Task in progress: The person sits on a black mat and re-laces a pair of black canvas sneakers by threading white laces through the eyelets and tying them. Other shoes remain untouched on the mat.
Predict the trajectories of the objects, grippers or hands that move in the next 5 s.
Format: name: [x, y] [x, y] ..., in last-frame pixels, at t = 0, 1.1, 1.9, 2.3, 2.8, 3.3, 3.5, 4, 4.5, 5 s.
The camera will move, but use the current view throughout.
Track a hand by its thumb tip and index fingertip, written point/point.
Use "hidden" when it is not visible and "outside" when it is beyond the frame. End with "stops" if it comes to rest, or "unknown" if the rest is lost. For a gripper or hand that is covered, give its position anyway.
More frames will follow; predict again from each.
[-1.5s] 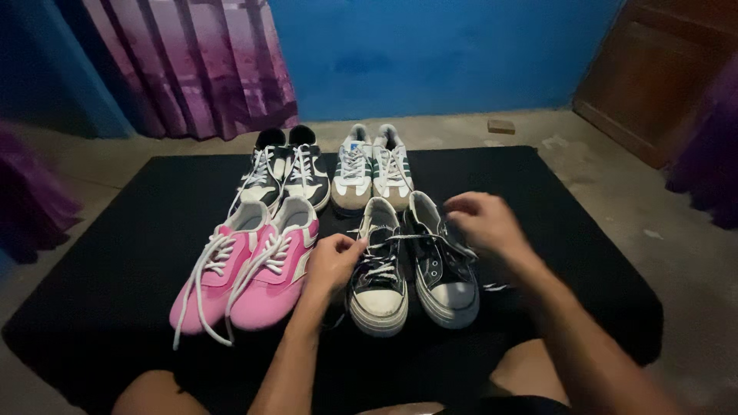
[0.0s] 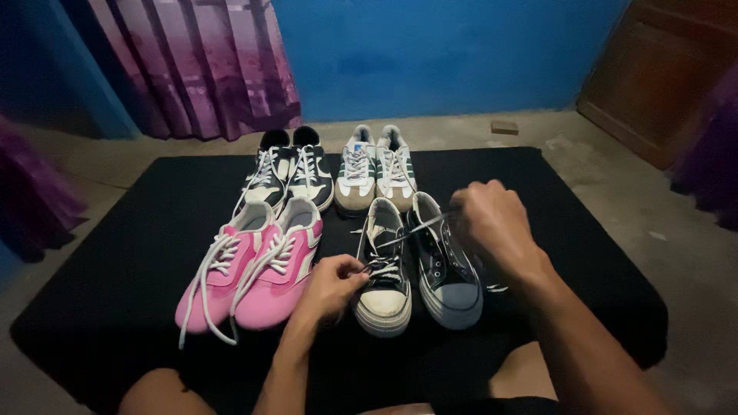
black-and-white shoelace: [390, 246] [318, 271] [334, 269] [316, 266] [335, 280] [382, 269] [394, 279] stops
left hand: [365, 277]/[364, 274] [183, 256]/[194, 252] [156, 268]/[164, 259] [154, 265]/[161, 258] [304, 250]/[306, 242] [377, 257]/[381, 253] [399, 261]/[389, 244] [393, 259]/[393, 248] [392, 256]/[393, 251] [389, 258]/[390, 257]
right hand: [471, 221]/[458, 207] [340, 271]/[320, 263] [352, 268]/[350, 259] [331, 264]/[321, 237] [349, 289]/[338, 253] [400, 255]/[392, 252] [423, 246]/[416, 250] [408, 247]/[410, 247] [401, 246]/[406, 246] [395, 237]/[406, 252]

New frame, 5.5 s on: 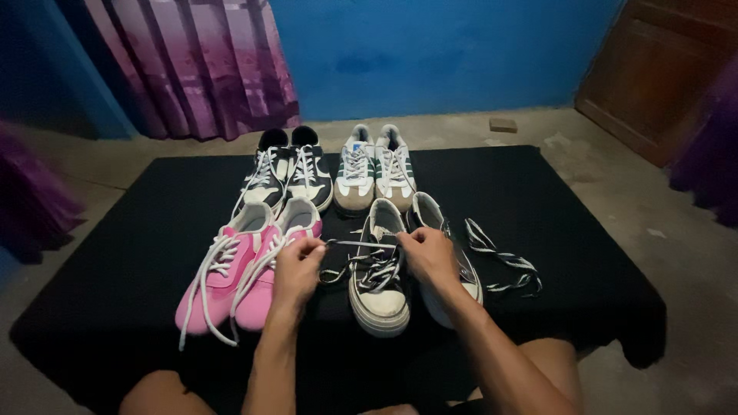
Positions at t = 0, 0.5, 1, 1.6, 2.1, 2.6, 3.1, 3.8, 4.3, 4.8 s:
left hand: [323, 248]/[325, 247] [292, 262]/[296, 264] [275, 267]/[281, 265] [237, 272]/[243, 269] [247, 267]/[254, 266] [376, 263]/[367, 240] [377, 261]/[370, 256] [376, 226]/[371, 226] [365, 223]/[361, 234] [291, 215]/[301, 227]
right hand: [401, 234]/[404, 250] [400, 234]/[405, 249] [397, 236]/[402, 251] [396, 236]/[402, 252] [394, 237]/[399, 238] [390, 255]/[384, 230] [389, 246]/[391, 239] [390, 243]/[390, 241] [397, 241]/[390, 235] [400, 248]/[391, 233]

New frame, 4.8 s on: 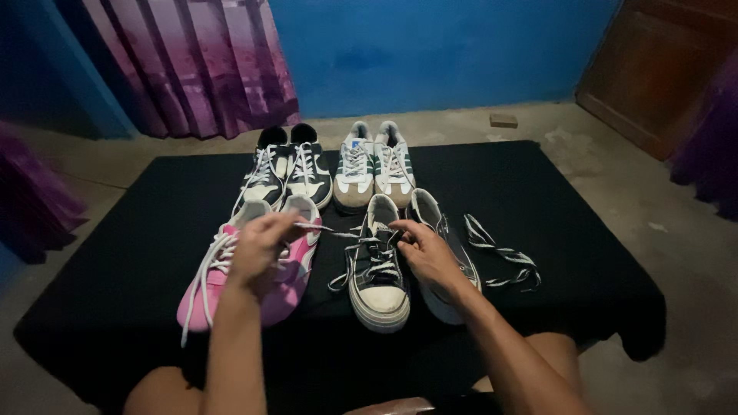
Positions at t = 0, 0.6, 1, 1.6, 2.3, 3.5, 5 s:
left hand: [291, 211]/[301, 223] [287, 225]/[295, 222] [355, 250]/[358, 243] [366, 263]/[362, 249] [360, 254]/[354, 259] [314, 235]/[314, 226] [363, 243]/[363, 242]

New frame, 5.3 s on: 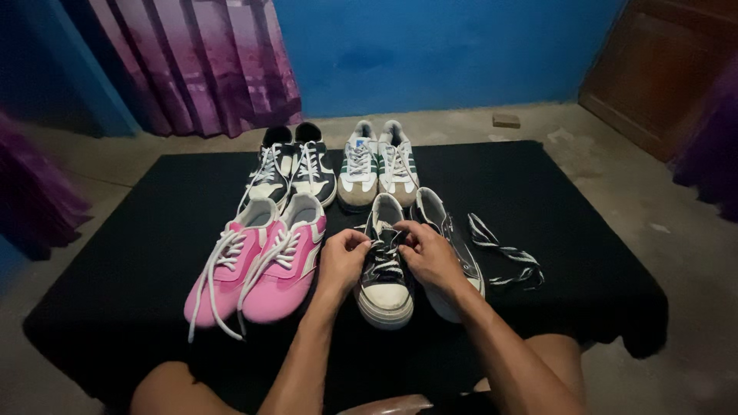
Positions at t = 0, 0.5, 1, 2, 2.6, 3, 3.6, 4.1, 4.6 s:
right hand: [399, 249]/[394, 228] [398, 250]/[395, 228] [399, 247]/[395, 226] [398, 249]/[394, 228] [399, 249]/[396, 229] [397, 233]/[396, 230] stops

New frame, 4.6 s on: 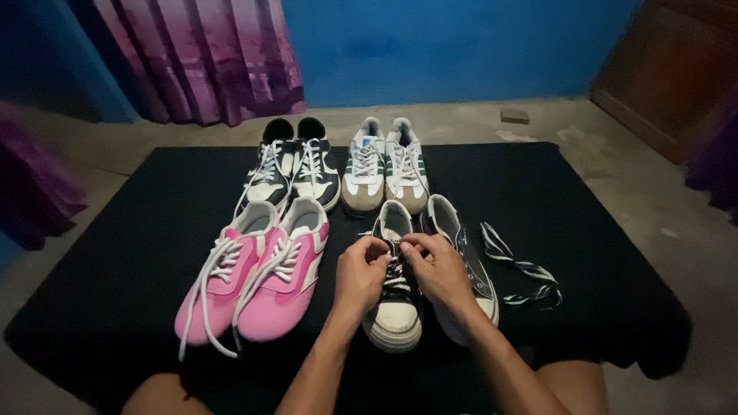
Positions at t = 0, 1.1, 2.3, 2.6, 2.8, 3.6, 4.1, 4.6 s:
black-and-white shoelace: [395, 270] [395, 267] [398, 265] [406, 255] [406, 255] [400, 269] [395, 268] [393, 275]
left hand: [388, 255]/[384, 250] [388, 254]/[385, 249] [382, 259]/[390, 253] [371, 262]/[390, 252] [376, 255]/[391, 247] [401, 252]/[394, 248] [388, 250]/[386, 248] [386, 240]/[383, 245]
right hand: [407, 247]/[406, 241] [409, 248]/[402, 238] [425, 231]/[422, 238] [486, 177]/[482, 183] [526, 176]/[524, 175] [426, 170]/[417, 169] [389, 228]/[386, 219] [393, 252]/[397, 239]

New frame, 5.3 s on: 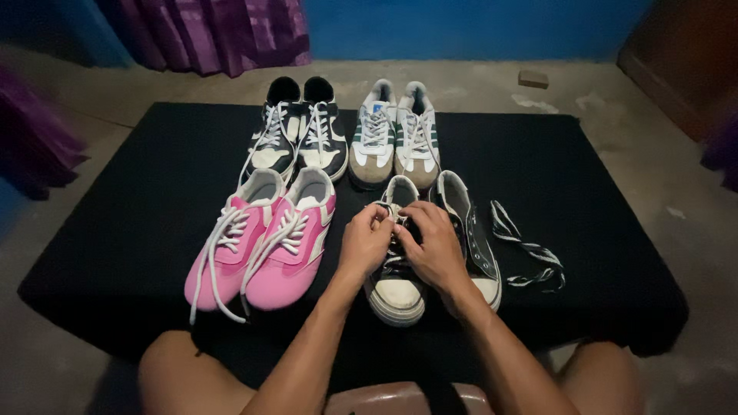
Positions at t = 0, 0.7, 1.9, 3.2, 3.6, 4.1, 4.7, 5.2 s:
black-and-white shoelace: [394, 247] [393, 239] [390, 243] [376, 235] [378, 239] [395, 243] stops
left hand: [390, 219]/[385, 221] [388, 219]/[385, 223] [377, 216]/[378, 219] [220, 230]/[227, 217] [277, 216]/[285, 197] [391, 222]/[389, 216] [404, 230]/[397, 223] [403, 229]/[398, 222]
right hand: [396, 230]/[402, 213] [395, 227]/[398, 210] [411, 231]/[402, 220] [408, 230]/[402, 215] [408, 224]/[402, 214] [411, 226]/[403, 213] [411, 225]/[404, 211] [402, 231]/[403, 217]

